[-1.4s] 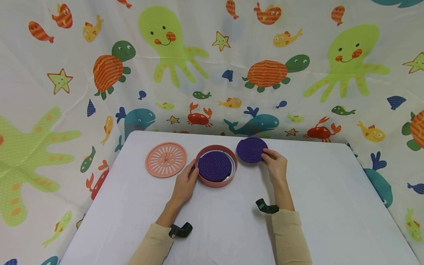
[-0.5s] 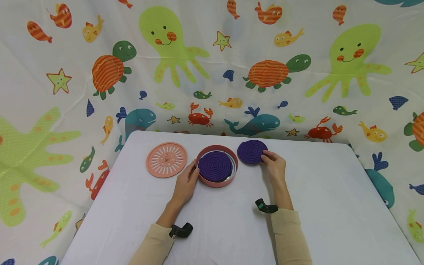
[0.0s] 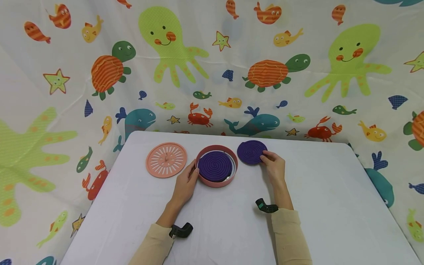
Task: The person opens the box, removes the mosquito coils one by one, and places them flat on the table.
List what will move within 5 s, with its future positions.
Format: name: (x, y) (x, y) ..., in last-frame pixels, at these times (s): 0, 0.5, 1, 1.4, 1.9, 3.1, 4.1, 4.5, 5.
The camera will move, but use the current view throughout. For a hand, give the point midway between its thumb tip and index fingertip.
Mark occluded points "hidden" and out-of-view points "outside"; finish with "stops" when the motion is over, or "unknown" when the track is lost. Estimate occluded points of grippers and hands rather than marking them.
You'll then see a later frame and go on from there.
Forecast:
right hand: (259, 154) (259, 155) (261, 155) (262, 155) (264, 153) (264, 148) (260, 145) (256, 145) (252, 145)

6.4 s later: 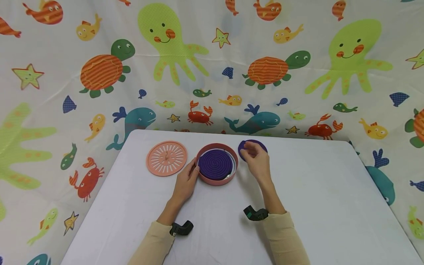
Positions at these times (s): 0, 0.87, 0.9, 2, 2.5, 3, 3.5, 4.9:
right hand: (240, 147) (233, 150) (233, 150) (227, 153) (224, 154) (221, 155) (219, 156) (217, 158)

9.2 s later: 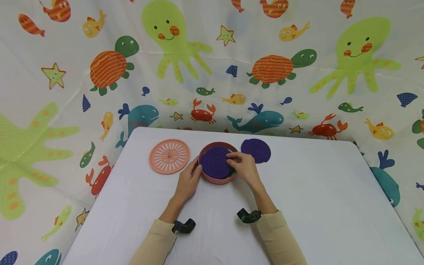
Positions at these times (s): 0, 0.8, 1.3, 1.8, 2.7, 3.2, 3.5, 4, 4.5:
purple mosquito coil: (217, 162) (218, 161) (218, 159) (221, 158) (223, 157) (225, 156) (227, 154) (231, 152) (235, 151)
right hand: (223, 160) (225, 158) (227, 156) (228, 155) (232, 153) (234, 152) (237, 151) (241, 150) (245, 148)

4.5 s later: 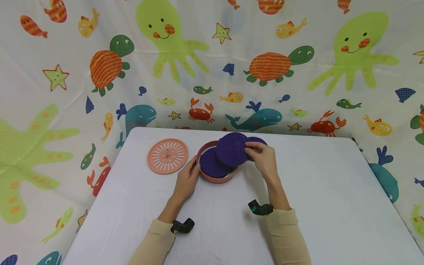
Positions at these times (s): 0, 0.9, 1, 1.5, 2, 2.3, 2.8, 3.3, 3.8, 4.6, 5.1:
purple mosquito coil: (233, 149) (238, 148) (238, 148) (242, 149) (247, 148) (249, 148) (254, 147) (257, 147) (262, 147) (269, 146) (273, 145)
right hand: (243, 147) (247, 146) (248, 146) (252, 147) (256, 147) (259, 146) (263, 147) (267, 147) (271, 147) (279, 146) (283, 146)

